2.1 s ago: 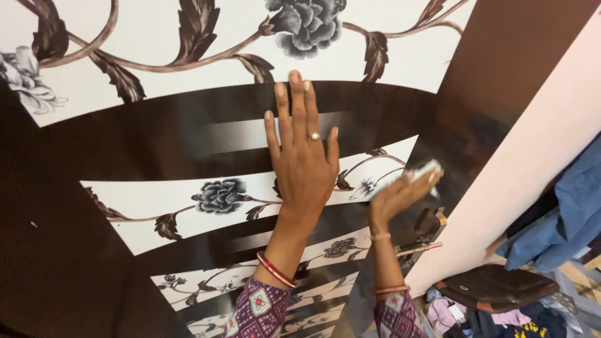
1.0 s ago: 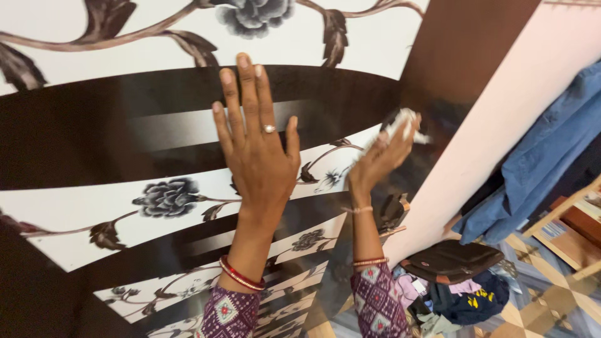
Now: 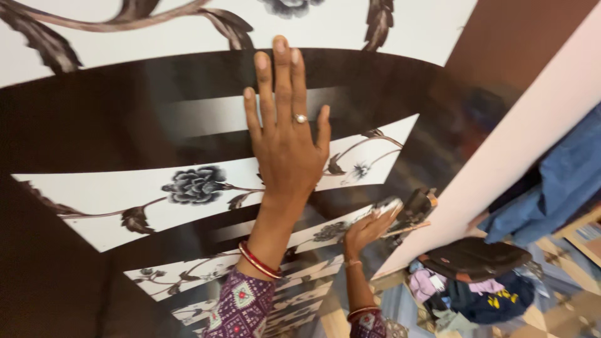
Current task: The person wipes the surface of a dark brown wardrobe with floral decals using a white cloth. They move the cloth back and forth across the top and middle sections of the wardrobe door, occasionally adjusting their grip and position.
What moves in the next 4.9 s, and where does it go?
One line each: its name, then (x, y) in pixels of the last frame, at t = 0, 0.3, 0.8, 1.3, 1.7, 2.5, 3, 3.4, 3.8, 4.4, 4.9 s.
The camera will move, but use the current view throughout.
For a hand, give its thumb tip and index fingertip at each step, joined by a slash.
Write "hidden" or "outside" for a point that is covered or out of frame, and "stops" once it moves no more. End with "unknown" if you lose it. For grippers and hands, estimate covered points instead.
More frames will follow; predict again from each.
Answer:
white cloth: (386, 208) (422, 149) (405, 215) (441, 47) (375, 162) (314, 192) (363, 179) (319, 178) (362, 120) (418, 84) (340, 173)
left hand: (324, 108)/(295, 56) (328, 108)/(296, 55) (323, 109)/(291, 57) (297, 151)/(268, 106) (225, 198)/(186, 165) (219, 201)/(183, 169) (237, 200)/(183, 170) (266, 204)/(231, 169) (268, 202)/(234, 168) (269, 200)/(233, 166) (260, 206)/(236, 169)
right hand: (375, 208)/(396, 202) (407, 163)/(432, 147) (399, 215)/(414, 212) (402, 81)/(435, 57) (353, 174)/(358, 158) (312, 213)/(295, 204) (338, 188)/(362, 168) (310, 194)/(309, 178) (337, 142)/(362, 115) (384, 107)/(410, 74) (326, 183)/(324, 164)

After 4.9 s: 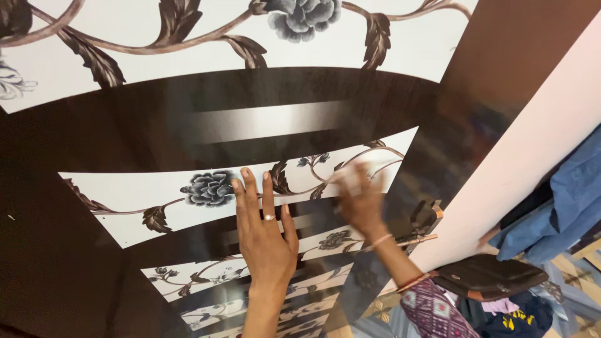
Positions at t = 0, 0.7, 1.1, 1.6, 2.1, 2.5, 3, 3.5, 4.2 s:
white cloth: (353, 178) (177, 91) outside (432, 173) (345, 133) (417, 207) (392, 188) (355, 200) (359, 237)
left hand: (284, 206)/(264, 173) (283, 210)/(268, 176) (285, 211)/(266, 177) (286, 209)/(267, 174) (277, 218)/(270, 172) (279, 215)/(265, 171) (279, 211)/(271, 166) (279, 216)/(270, 171) (275, 225)/(268, 175)
right hand: (340, 188)/(339, 170) (188, 123)/(158, 93) (425, 6)/outside (423, 168)/(444, 161) (330, 148)/(332, 126) (407, 211)/(422, 206) (380, 198)/(401, 185) (352, 206)/(369, 195) (346, 242)/(368, 236)

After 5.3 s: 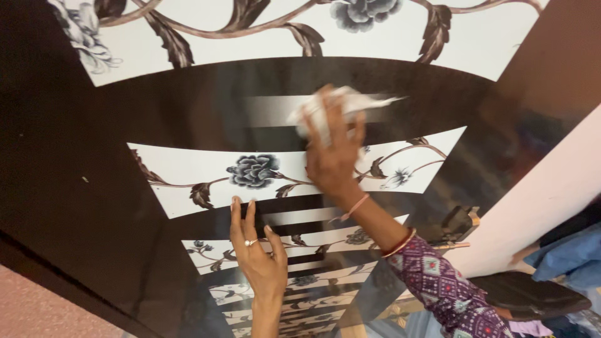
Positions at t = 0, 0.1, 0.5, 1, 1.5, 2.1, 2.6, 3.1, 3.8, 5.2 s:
white cloth: (336, 108) (288, 168) (298, 246) (236, 125) (297, 172) (191, 190) (244, 78) (207, 231) (243, 119) (398, 106)
left hand: (266, 228)/(250, 202) (256, 233)/(241, 210) (232, 245)/(215, 222) (218, 248)/(202, 227) (199, 251)/(182, 232) (196, 255)/(177, 234) (195, 252)/(177, 232) (178, 267)/(155, 248) (229, 250)/(216, 229) (259, 234)/(246, 211)
right hand: (315, 145)/(303, 120) (282, 191)/(263, 174) (308, 258)/(283, 250) (237, 158)/(208, 133) (297, 198)/(280, 184) (205, 213)/(164, 201) (239, 116)/(199, 92) (213, 244)/(176, 241) (246, 153)/(215, 134) (377, 127)/(392, 97)

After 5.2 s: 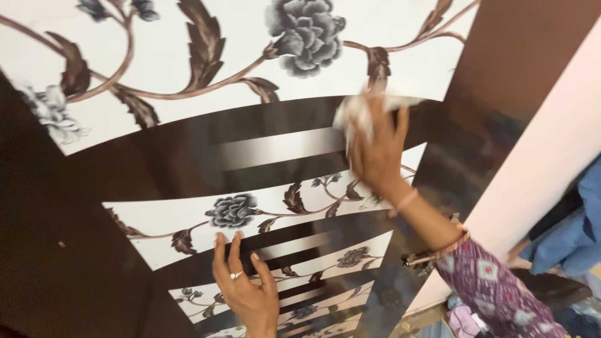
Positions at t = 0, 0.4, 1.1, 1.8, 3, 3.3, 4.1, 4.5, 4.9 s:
white cloth: (364, 115) (286, 146) (316, 58) (249, 109) (271, 218) (268, 220) (265, 189) (269, 182) (269, 182)
left hand: (254, 256)/(237, 235) (296, 228)/(272, 208) (327, 88)/(301, 60) (279, 132)/(247, 111) (288, 230)/(270, 212) (288, 229)/(270, 211) (290, 203)/(270, 183) (291, 197)/(275, 174) (290, 198)/(275, 175)
right hand: (349, 137)/(357, 107) (284, 175)/(266, 141) (446, 199)/(430, 160) (390, 177)/(423, 147) (394, 182)/(429, 154) stops

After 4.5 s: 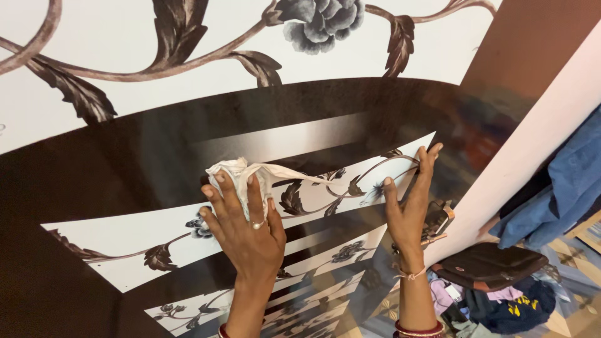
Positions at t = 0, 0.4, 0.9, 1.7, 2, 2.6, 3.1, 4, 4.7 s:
white cloth: (242, 186) (243, 186) (244, 172) (275, 93) (433, 162) (444, 6) (366, 180) (347, 228) (362, 217)
left hand: (270, 202)/(250, 177) (269, 203)/(250, 178) (284, 188)/(263, 163) (313, 121)/(277, 91) (407, 181)/(421, 153) (419, 66)/(422, 27) (358, 198)/(370, 173) (345, 250)/(342, 232) (344, 253)/(335, 242)
right hand: (386, 179)/(424, 147) (387, 179)/(425, 147) (388, 181)/(426, 149) (405, 177)/(424, 148) (451, 173)/(466, 149) (482, 166)/(494, 146) (461, 183)/(466, 166) (354, 247)/(350, 235) (350, 244)/(371, 220)

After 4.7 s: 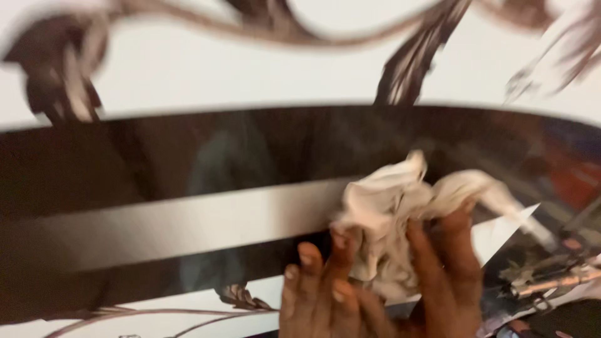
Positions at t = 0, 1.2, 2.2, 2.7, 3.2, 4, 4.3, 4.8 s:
white cloth: (399, 221) (475, 206) (388, 220) (513, 202) (522, 215) (424, 139) (287, 309) (188, 139)
left hand: (364, 284)/(342, 262) (324, 297)/(299, 284) (312, 330)/(299, 297) (319, 318)/(293, 284) (314, 305)/(297, 277) (267, 321)/(242, 296) outside/(213, 320) outside
right hand: (373, 269)/(416, 229) (468, 207)/(564, 161) (379, 238)/(367, 220) (505, 199)/(490, 189) (492, 217)/(524, 191) (402, 167)/(442, 123) (287, 322)/(265, 303) (225, 150)/(224, 124)

